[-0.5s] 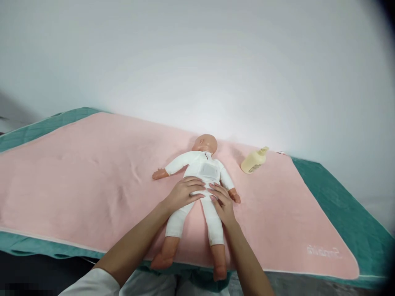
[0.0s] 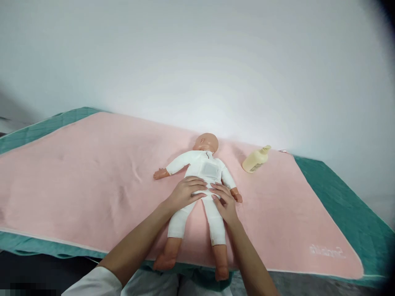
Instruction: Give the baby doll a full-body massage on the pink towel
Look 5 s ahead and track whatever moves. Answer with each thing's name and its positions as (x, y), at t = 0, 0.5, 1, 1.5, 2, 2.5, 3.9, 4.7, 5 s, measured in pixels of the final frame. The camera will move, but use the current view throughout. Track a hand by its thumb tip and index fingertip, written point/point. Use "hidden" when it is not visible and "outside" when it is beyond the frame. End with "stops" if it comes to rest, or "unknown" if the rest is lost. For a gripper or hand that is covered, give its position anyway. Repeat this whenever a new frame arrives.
left hand: (206, 196)/(209, 190) (207, 185)/(212, 185) (205, 185)/(210, 184) (203, 184)/(209, 177) (203, 182)/(207, 178) (209, 173)/(214, 164) (205, 168)/(210, 165) (206, 167)/(210, 163) (206, 166)/(209, 160)
right hand: (214, 196)/(210, 191) (213, 187)/(209, 184) (213, 187)/(209, 184) (216, 187)/(211, 178) (215, 185)/(209, 177) (212, 170)/(209, 166) (213, 170)/(210, 161) stops

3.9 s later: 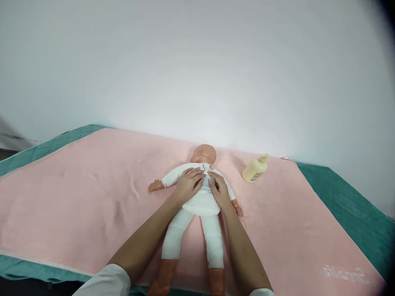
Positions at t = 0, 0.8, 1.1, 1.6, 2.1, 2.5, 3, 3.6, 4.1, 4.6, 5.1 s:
baby doll with white cloth body: (202, 189) (203, 189) (203, 190) (203, 191) (203, 191) (203, 191) (202, 190) (200, 196) stops
left hand: (202, 180)/(207, 177) (203, 178)/(207, 174) (204, 178)/(207, 171) (203, 178)/(206, 172) (203, 178)/(207, 169) (203, 178)/(207, 170) (200, 180)/(205, 173) (199, 216)/(199, 212) (199, 212)/(200, 207) (199, 212)/(201, 203) (198, 206)/(202, 203)
right hand: (211, 181)/(207, 172) (211, 180)/(208, 170) (210, 179)/(207, 170) (209, 180)/(206, 171) (208, 180)/(207, 169) (208, 180)/(206, 170) (212, 182)/(210, 172) (210, 215)/(207, 210) (209, 213)/(207, 210) (210, 212)/(208, 203) (212, 209)/(207, 203)

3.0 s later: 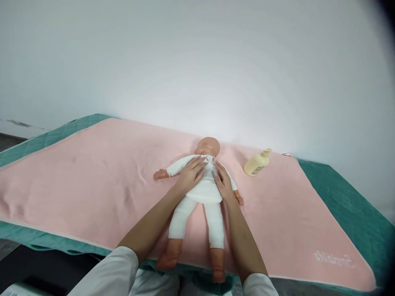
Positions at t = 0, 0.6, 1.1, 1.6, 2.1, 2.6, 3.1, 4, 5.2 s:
left hand: (204, 170)/(209, 165) (202, 203)/(202, 199) (203, 199)/(203, 195) (202, 199)/(205, 192) (202, 194)/(205, 192) (208, 186)/(206, 189) (204, 178)/(201, 182) (203, 177)/(205, 178) (204, 176)/(207, 168)
right hand: (215, 173)/(213, 163) (212, 203)/(210, 198) (211, 200)/(209, 198) (213, 200)/(211, 191) (214, 197)/(210, 191) (217, 187)/(211, 188) (218, 179)/(214, 185) (218, 178)/(211, 176) (215, 177)/(212, 167)

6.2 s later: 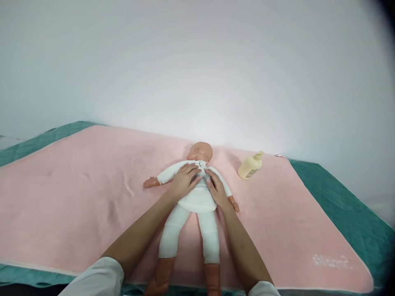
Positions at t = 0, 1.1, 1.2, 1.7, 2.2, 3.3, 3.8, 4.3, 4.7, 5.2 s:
left hand: (201, 177)/(203, 172) (199, 177)/(200, 168) (199, 177)/(201, 168) (197, 178)/(200, 167) (192, 181)/(195, 180) (204, 208)/(189, 207) (201, 196)/(198, 200) (201, 193)/(194, 200) (198, 190)/(199, 194) (198, 190)/(199, 193)
right hand: (208, 180)/(205, 170) (206, 181)/(205, 170) (206, 181)/(204, 170) (207, 183)/(206, 172) (216, 186)/(210, 184) (204, 204)/(204, 210) (205, 199)/(203, 196) (206, 197)/(202, 199) (212, 193)/(207, 187) (209, 193)/(203, 190)

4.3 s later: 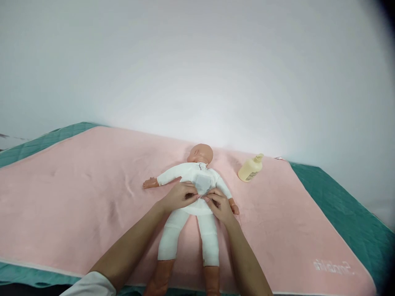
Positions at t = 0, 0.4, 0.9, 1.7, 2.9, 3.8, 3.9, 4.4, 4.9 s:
left hand: (200, 195)/(194, 202) (198, 192)/(198, 195) (198, 192)/(199, 195) (199, 192)/(200, 194) (198, 190)/(203, 186) (194, 183)/(199, 181) (195, 183)/(200, 179) (196, 183)/(200, 177) (197, 183)/(200, 174)
right hand: (206, 199)/(202, 201) (211, 195)/(206, 189) (209, 195)/(203, 192) (210, 195)/(205, 187) (208, 192)/(205, 182) (210, 183)/(207, 176) (209, 182)/(207, 175) (209, 183)/(205, 177) (207, 178)/(202, 172)

